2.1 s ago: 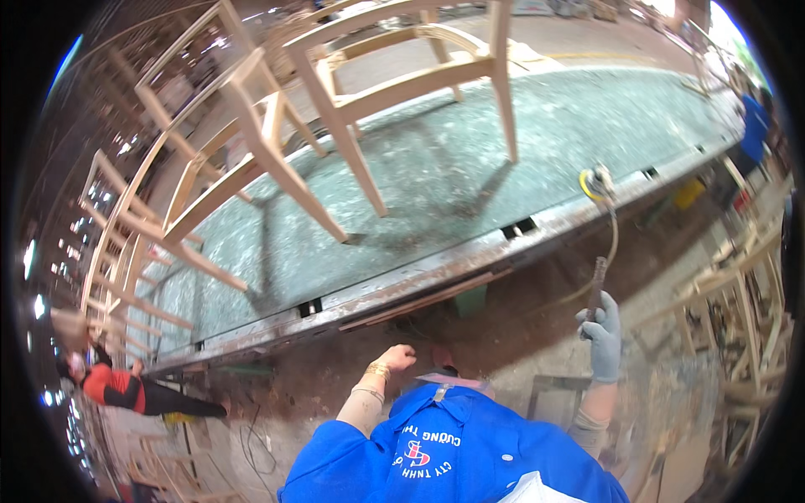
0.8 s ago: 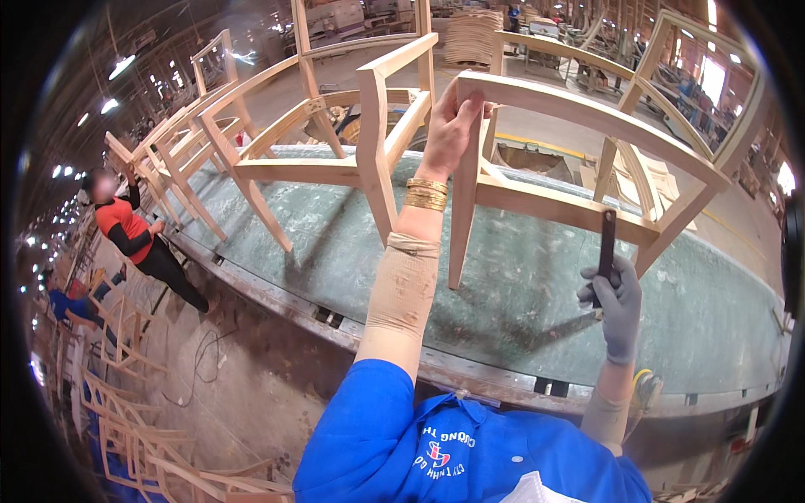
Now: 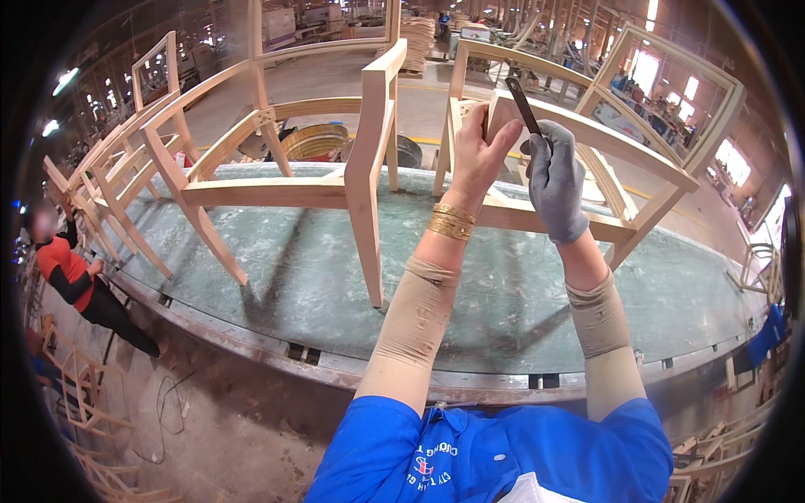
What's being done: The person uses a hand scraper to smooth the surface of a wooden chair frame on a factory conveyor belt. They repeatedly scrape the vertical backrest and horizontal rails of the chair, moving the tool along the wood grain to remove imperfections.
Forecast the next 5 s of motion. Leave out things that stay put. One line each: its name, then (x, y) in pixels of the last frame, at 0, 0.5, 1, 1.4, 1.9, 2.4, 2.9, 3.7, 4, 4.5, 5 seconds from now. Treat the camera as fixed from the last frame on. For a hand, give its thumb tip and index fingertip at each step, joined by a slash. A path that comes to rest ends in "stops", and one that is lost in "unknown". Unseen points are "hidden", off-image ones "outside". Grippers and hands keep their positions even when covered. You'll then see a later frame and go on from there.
left hand: (518, 122)/(504, 114) (526, 124)/(507, 116) (532, 126)/(511, 113) stops

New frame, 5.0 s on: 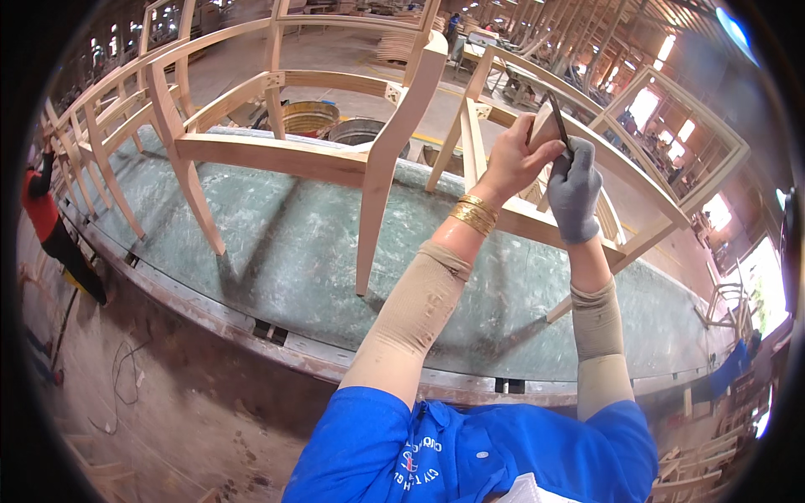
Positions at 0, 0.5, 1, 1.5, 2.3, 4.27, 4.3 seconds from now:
left hand: (564, 145)/(546, 127) (561, 139)/(547, 127) (547, 126)/(548, 124) (541, 122)/(546, 125) (542, 122)/(543, 122) (540, 137)/(541, 138) (541, 137)/(541, 138)

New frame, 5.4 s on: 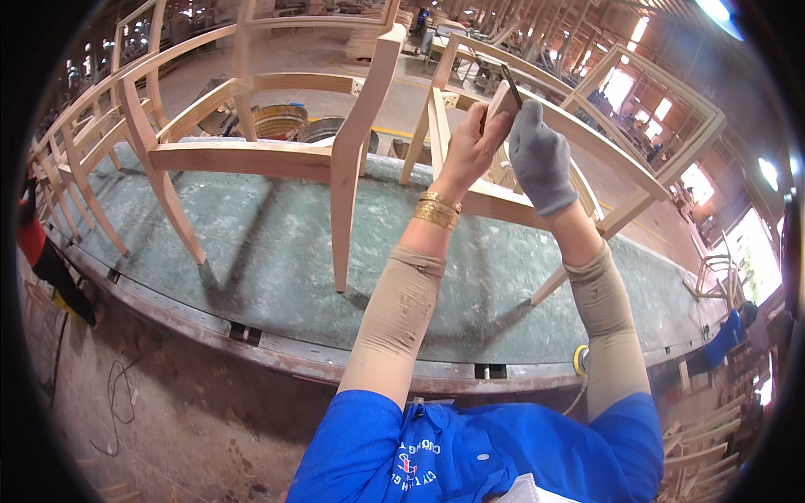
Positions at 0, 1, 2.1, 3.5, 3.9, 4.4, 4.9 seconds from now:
flat dark metal hand scraper: (513, 89) (565, 196) (517, 94) (528, 106) (522, 95) (523, 96) (554, 212)
left hand: (505, 117)/(503, 117) (518, 105)/(510, 101) (495, 106)/(499, 127) (491, 117)/(489, 141) (494, 117)/(493, 139) (499, 115)/(502, 134) (489, 114)/(493, 135)
right hand: (515, 121)/(524, 117) (559, 214)/(561, 213) (521, 120)/(526, 115) (531, 127)/(538, 129) (529, 122)/(533, 121) (527, 129)/(534, 124) (552, 232)/(555, 224)

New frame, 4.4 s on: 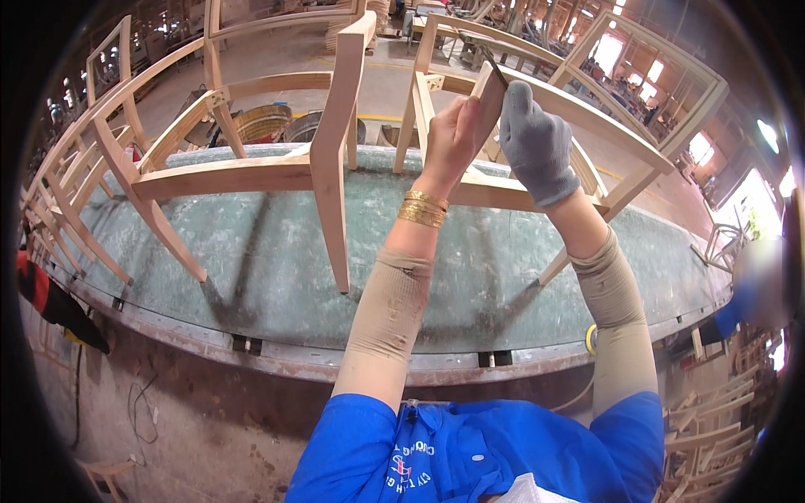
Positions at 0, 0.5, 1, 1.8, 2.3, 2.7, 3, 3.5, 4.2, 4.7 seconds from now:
flat dark metal hand scraper: (497, 72) (548, 192) (549, 133) (504, 82) (505, 83) (508, 84) (509, 89) (566, 156) (521, 100) (517, 92)
wooden armchair frame: (572, 171) (561, 160) (547, 172) (567, 172) (568, 174) (572, 175) (569, 175) (568, 177) (578, 178) (572, 174)
left hand: (473, 96)/(480, 116) (462, 97)/(471, 118) (447, 74)/(474, 87) (483, 102)/(482, 116) (485, 102)/(482, 119) (490, 103)/(489, 111) (491, 103)/(489, 113) (511, 93)/(501, 90) (484, 92)/(496, 100) (487, 93)/(495, 95)
right hand: (506, 108)/(513, 102) (548, 214)/(550, 205) (550, 159)/(556, 154) (511, 106)/(517, 104) (513, 108)/(518, 107) (517, 112)/(520, 110) (518, 119)/(521, 118) (565, 182)/(568, 180) (535, 128)/(524, 110) (532, 120)/(520, 104)

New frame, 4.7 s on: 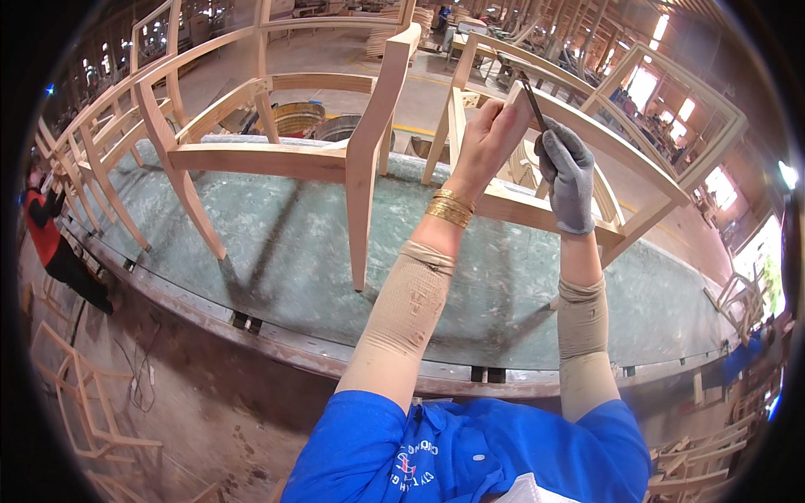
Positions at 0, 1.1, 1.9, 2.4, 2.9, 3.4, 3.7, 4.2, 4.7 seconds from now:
flat dark metal hand scraper: (536, 108) (537, 107) (588, 170) (581, 109) (606, 29) (542, 12) (529, 0) stops
wooden armchair frame: (584, 191) (581, 183) (592, 183) (596, 191) (581, 145) (567, 116) (562, 109) stops
left hand: (508, 107)/(517, 111) (512, 104)/(518, 113) (538, 104)/(532, 103) (521, 116)/(511, 123) (521, 47)/(514, 71) (518, 19)/(514, 36) stops
right hand: (548, 135)/(538, 120) (547, 135)/(541, 118) (579, 197)/(578, 182) (580, 127)/(586, 129) (610, 56)/(605, 50) (557, 27)/(564, 29) (541, 15)/(545, 10) (539, 15)/(542, 13) (537, 21)/(541, 17)

